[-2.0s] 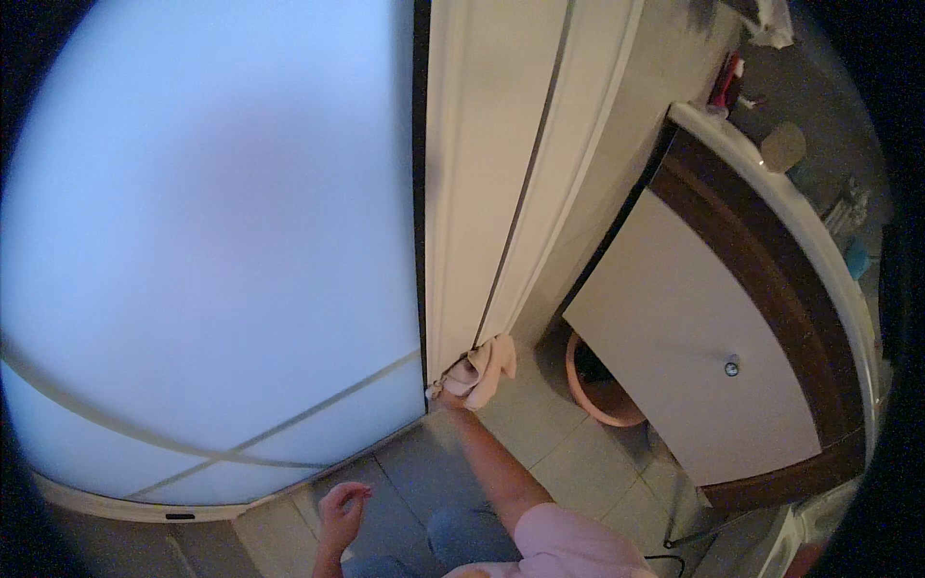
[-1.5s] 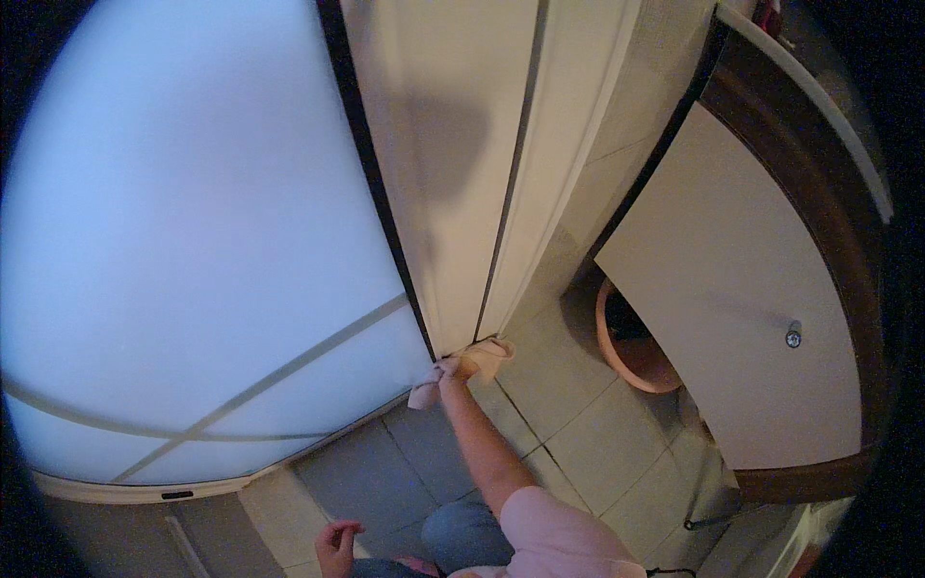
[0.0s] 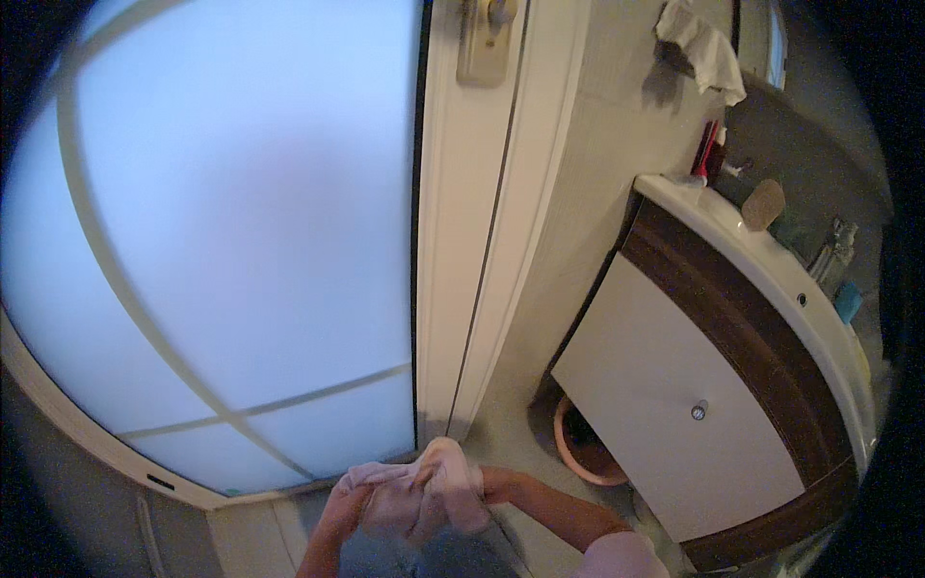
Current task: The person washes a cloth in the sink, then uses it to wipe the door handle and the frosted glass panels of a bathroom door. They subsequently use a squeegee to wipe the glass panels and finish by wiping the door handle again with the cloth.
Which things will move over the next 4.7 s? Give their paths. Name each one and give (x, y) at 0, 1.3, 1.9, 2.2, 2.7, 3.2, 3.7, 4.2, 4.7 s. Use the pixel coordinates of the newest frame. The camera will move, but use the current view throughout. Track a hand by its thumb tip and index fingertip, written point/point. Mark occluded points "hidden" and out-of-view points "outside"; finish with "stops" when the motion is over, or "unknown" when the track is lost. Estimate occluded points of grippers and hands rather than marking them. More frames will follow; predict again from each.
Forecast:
pale pink cloth: (419, 488) (448, 385) (432, 311) (435, 438) (385, 479) (380, 479) (397, 467) (309, 489) (267, 500)
left hand: (381, 479)/(395, 474) (348, 515)/(348, 515) (355, 538)/(356, 535) (345, 544)/(345, 541) outside outside outside outside outside
right hand: (440, 470)/(427, 475) (408, 392)/(419, 363) (414, 329)/(440, 305) (407, 447)/(417, 434) (384, 466)/(400, 457) (374, 464)/(379, 457) (398, 451)/(394, 453) (314, 470)/(311, 473) (268, 483)/(265, 485)

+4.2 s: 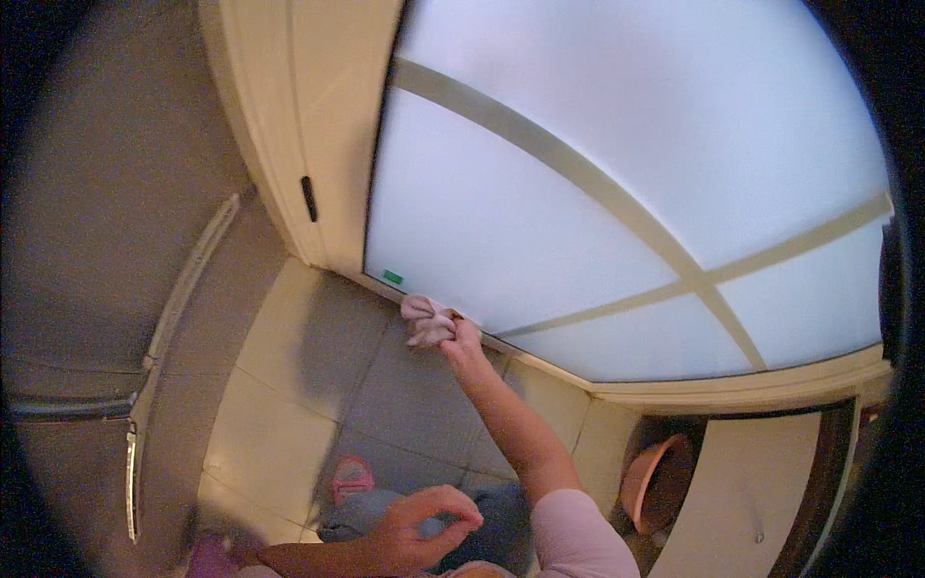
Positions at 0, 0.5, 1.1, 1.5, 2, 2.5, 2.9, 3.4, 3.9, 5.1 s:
pale pink cloth: (429, 321) (370, 296) (427, 322) (559, 380) (516, 377) (518, 428) (510, 433) (561, 398) (431, 330) (360, 383)
left hand: (472, 526)/(473, 523) (414, 506)/(419, 506) (438, 529)/(443, 528) (466, 545)/(465, 538) (510, 545)/(511, 542) (471, 396)/(486, 396) (491, 433)/(492, 423) (420, 455)/(418, 444) (372, 456)/(372, 450) (322, 377)/(351, 368)
right hand: (456, 308)/(449, 307) (391, 280)/(384, 278) (446, 322)/(440, 310) (577, 363)/(567, 360) (536, 365)/(531, 362) (540, 430)/(526, 404) (523, 430)/(508, 420) (575, 389)/(568, 386) (450, 311)/(431, 308) (372, 379)/(369, 347)

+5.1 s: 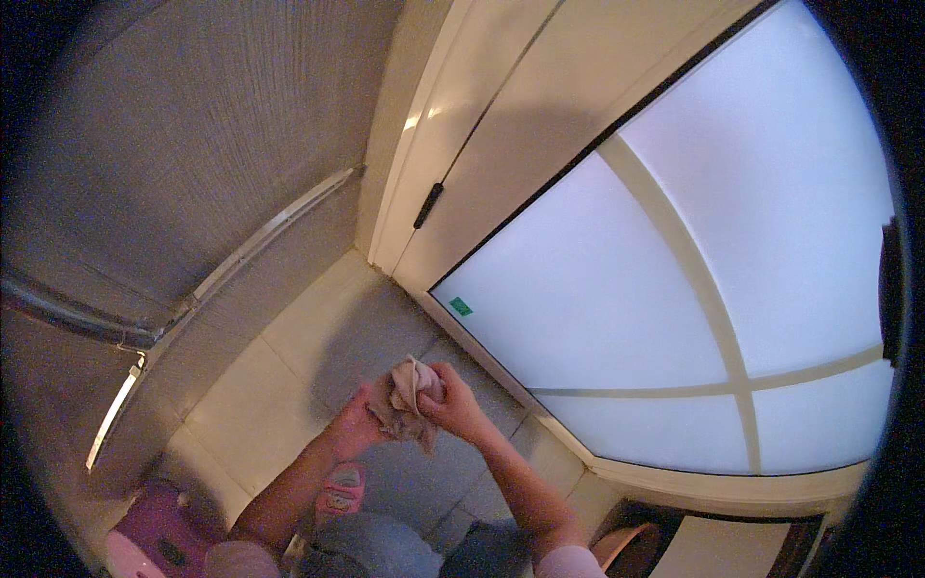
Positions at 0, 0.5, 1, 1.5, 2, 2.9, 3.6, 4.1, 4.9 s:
pale pink cloth: (406, 400) (506, 101) hidden (499, 182) hidden hidden outside (431, 254) (412, 253)
left hand: (373, 383)/(401, 383) (514, 142)/(468, 33) unknown
right hand: (419, 400)/(425, 368) (543, 445)/(539, 436) (563, 503)/(557, 492) (540, 502)/(531, 490) (559, 503)/(554, 488) (589, 519)/(582, 503) (506, 560)/(502, 547) (502, 573)/(499, 562) (500, 574)/(500, 565)

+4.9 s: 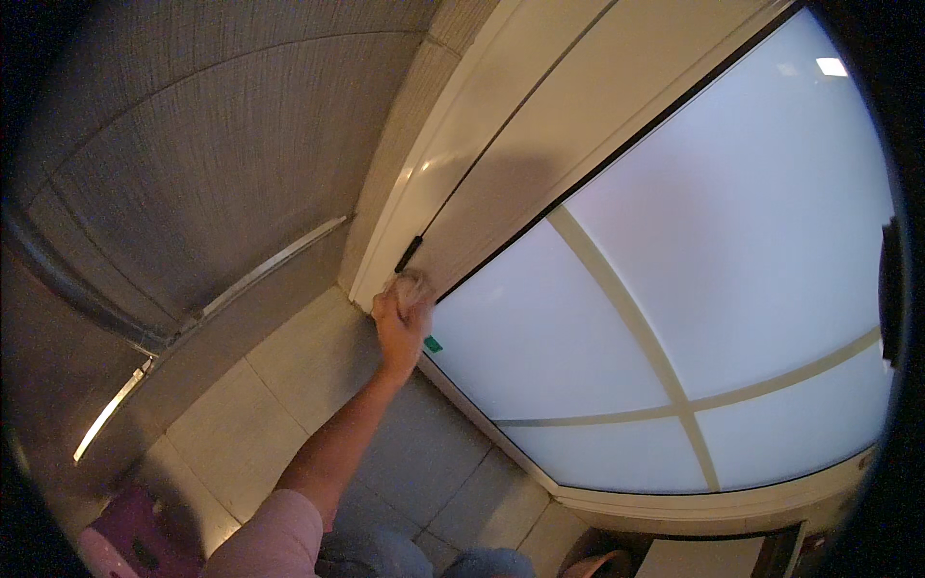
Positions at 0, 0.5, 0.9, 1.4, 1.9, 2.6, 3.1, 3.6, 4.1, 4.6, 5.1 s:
pale pink cloth: (410, 290) (423, 307) (419, 304) (374, 327) (370, 304) (493, 63) (412, 359) (609, 502) (636, 493) (674, 503) (664, 510)
left hand: (425, 300)/(404, 278) (434, 306)/(411, 291) (414, 299)/(398, 289) (365, 314)/(364, 319) (364, 288)/(357, 285) (492, 77)/(479, 25) (419, 358)/(414, 332) (589, 491)/(573, 467) (646, 507)/(638, 460) (652, 483)/(650, 463) (641, 528)/(649, 483)
right hand: outside outside outside outside outside outside outside/(504, 561) (612, 554)/(650, 515) (646, 508)/(658, 472) (700, 505)/(695, 487) (673, 520)/(670, 502)

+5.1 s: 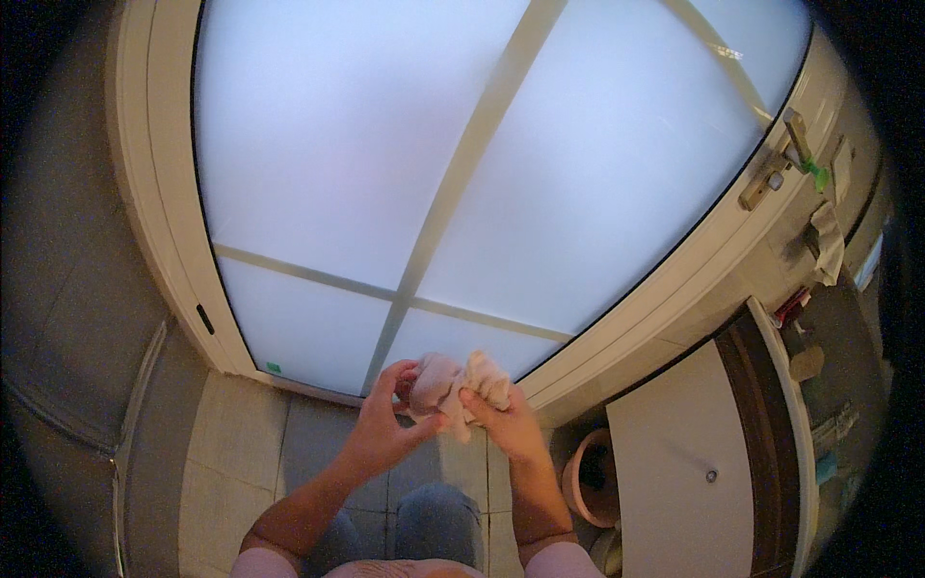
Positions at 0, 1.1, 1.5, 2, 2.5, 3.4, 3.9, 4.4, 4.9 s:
pale pink cloth: (455, 387) (723, 94) (279, 198) hidden (343, 54) (304, 336) (325, 97) (331, 377) (320, 287)
left hand: (437, 413)/(418, 372) (417, 461)/(417, 455) (420, 468)/(421, 462) (401, 468)/(401, 461) (384, 466)/(383, 464) (404, 523)/(402, 512) (372, 538)/(372, 524) (362, 547)/(359, 540) (370, 544)/(370, 534)
right hand: (468, 392)/(467, 378) (704, 109)/(747, 93) (277, 192)/(282, 168) unknown

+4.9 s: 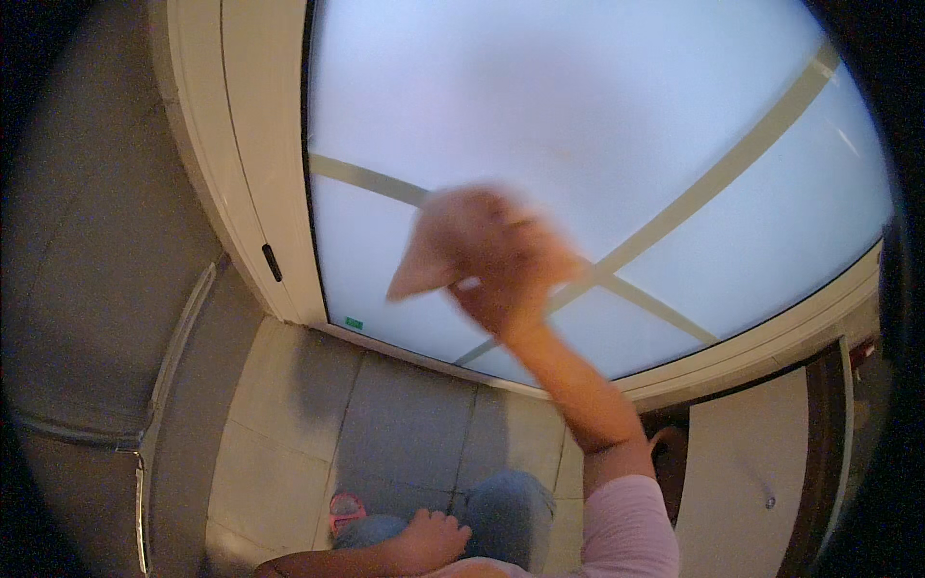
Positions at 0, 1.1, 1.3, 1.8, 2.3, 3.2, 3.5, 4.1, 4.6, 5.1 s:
pale pink cloth: (462, 238) (427, 361) (490, 324) (454, 361) (789, 264) (845, 111) (567, 317) (602, 354) (545, 357) (542, 399)
left hand: (458, 550)/(457, 536) (458, 562)/(441, 549) (461, 561)/(452, 551) (463, 557)/(462, 550) (478, 562)/(472, 547) (486, 548)/(476, 537) (481, 556)/(472, 543) (496, 561)/(479, 551) (488, 556)/(475, 544) (474, 562)/(468, 547)
right hand: (465, 253)/(469, 211) (417, 372)/(403, 357) (494, 338)/(495, 309) (445, 373)/(431, 353) (839, 229)/(861, 225) unknown

